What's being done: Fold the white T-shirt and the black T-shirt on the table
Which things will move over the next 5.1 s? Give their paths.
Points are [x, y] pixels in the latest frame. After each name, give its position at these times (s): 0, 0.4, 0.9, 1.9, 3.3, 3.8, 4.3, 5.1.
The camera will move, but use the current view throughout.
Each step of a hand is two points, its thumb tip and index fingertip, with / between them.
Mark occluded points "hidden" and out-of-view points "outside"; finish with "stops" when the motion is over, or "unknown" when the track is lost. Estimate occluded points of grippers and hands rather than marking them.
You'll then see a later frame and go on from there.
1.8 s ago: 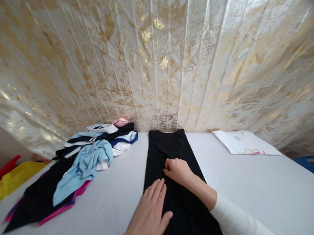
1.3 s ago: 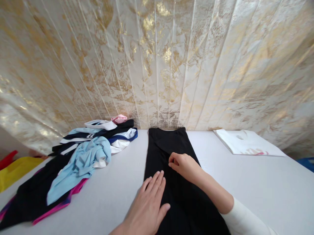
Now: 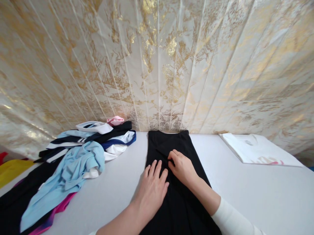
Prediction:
left hand: [167, 181]/[167, 170] [167, 181]/[166, 168] [165, 180]/[169, 164] [167, 178]/[171, 165] [170, 170]/[175, 169] [170, 170]/[173, 171] [170, 169]/[174, 170] [174, 174]/[178, 168]
right hand: [172, 161]/[169, 161] [169, 163]/[168, 165] [184, 150]/[178, 149] [180, 157]/[181, 158] [182, 149]/[176, 148] [189, 148]/[178, 144] [183, 148]/[181, 149] [188, 143]/[185, 142]

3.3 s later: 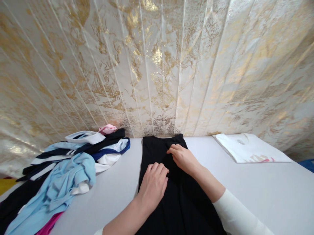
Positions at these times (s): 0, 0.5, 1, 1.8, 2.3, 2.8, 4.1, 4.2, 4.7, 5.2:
left hand: [165, 177]/[169, 175] [165, 177]/[168, 178] [165, 176]/[169, 177] [169, 181]/[173, 175] [171, 168]/[175, 161] [174, 170]/[177, 159] [160, 156]/[168, 153] [162, 151]/[165, 146] [155, 152]/[157, 141] [152, 156]/[160, 147]
right hand: [177, 153]/[170, 153] [183, 152]/[172, 149] [178, 152]/[175, 153] [182, 147]/[179, 146] [188, 146]/[187, 143] [186, 148]/[184, 144] [186, 147]/[178, 139] [185, 147]/[177, 139] [172, 153]/[174, 142] [167, 156]/[169, 145]

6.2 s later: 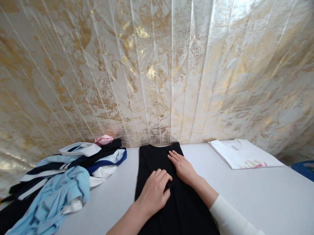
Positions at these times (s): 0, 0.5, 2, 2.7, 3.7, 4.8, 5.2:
black T-shirt: [167, 191] [167, 191] [165, 192] [165, 183] stops
left hand: [165, 187]/[171, 185] [164, 183]/[168, 182] [146, 169]/[153, 162] [152, 159]/[154, 159] [148, 164]/[150, 160] [161, 171]/[166, 161] [168, 188]/[175, 175]
right hand: [178, 165]/[167, 155] [181, 179]/[172, 171] [173, 198]/[161, 179] [173, 145]/[168, 145] [176, 156]/[172, 153] [183, 176]/[172, 170] [185, 178]/[175, 169]

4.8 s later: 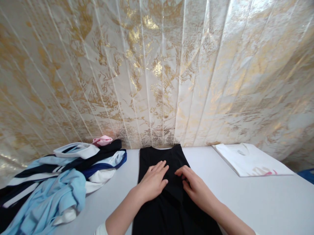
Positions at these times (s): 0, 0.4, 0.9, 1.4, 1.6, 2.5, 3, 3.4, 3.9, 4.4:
black T-shirt: [168, 193] [170, 194] [170, 195] [170, 194] [170, 194] [169, 194] [167, 196] [167, 197] [168, 200] [171, 211]
left hand: [165, 177]/[169, 166] [172, 198]/[180, 182] [172, 177]/[175, 181] [174, 186]/[173, 187] [174, 193]/[174, 191] [190, 234]/[185, 196] [163, 196]/[161, 175] [160, 205]/[160, 180] [165, 218]/[162, 186] outside/[172, 205]
right hand: [188, 184]/[177, 177] [191, 186]/[180, 176] [180, 188]/[178, 181] [184, 187]/[176, 185] [185, 189]/[181, 185] [185, 182]/[178, 177] [174, 195]/[166, 176] [173, 192]/[166, 174] [171, 196]/[167, 177] [183, 184]/[177, 169]

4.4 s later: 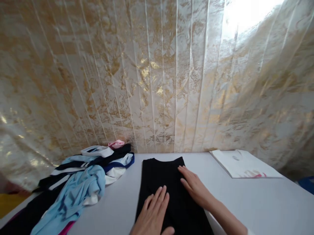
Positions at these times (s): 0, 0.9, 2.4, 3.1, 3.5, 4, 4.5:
black T-shirt: [171, 201] [169, 194] [168, 190] [170, 191] [169, 190] [169, 193] [168, 188]
left hand: [171, 227]/[171, 194] [171, 188]/[169, 172] [149, 156]/[150, 156] [153, 156]/[152, 157] [169, 168]/[171, 162] [166, 183]/[167, 170] [149, 182]/[155, 168]
right hand: [181, 181]/[177, 169] [173, 167]/[173, 158] [180, 160]/[180, 155] [178, 156]/[179, 158] [178, 155]/[175, 154] [166, 177]/[166, 165] [167, 200]/[157, 183]

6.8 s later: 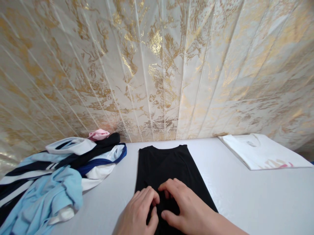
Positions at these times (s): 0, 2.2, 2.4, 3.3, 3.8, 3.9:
black T-shirt: [171, 192] [171, 193] [170, 195] [175, 194] [179, 194] [179, 193]
right hand: [169, 211]/[160, 197] [166, 213]/[163, 211] [165, 212]/[163, 211] [221, 179]/[205, 171] [186, 167]/[187, 168] [183, 167]/[184, 166]

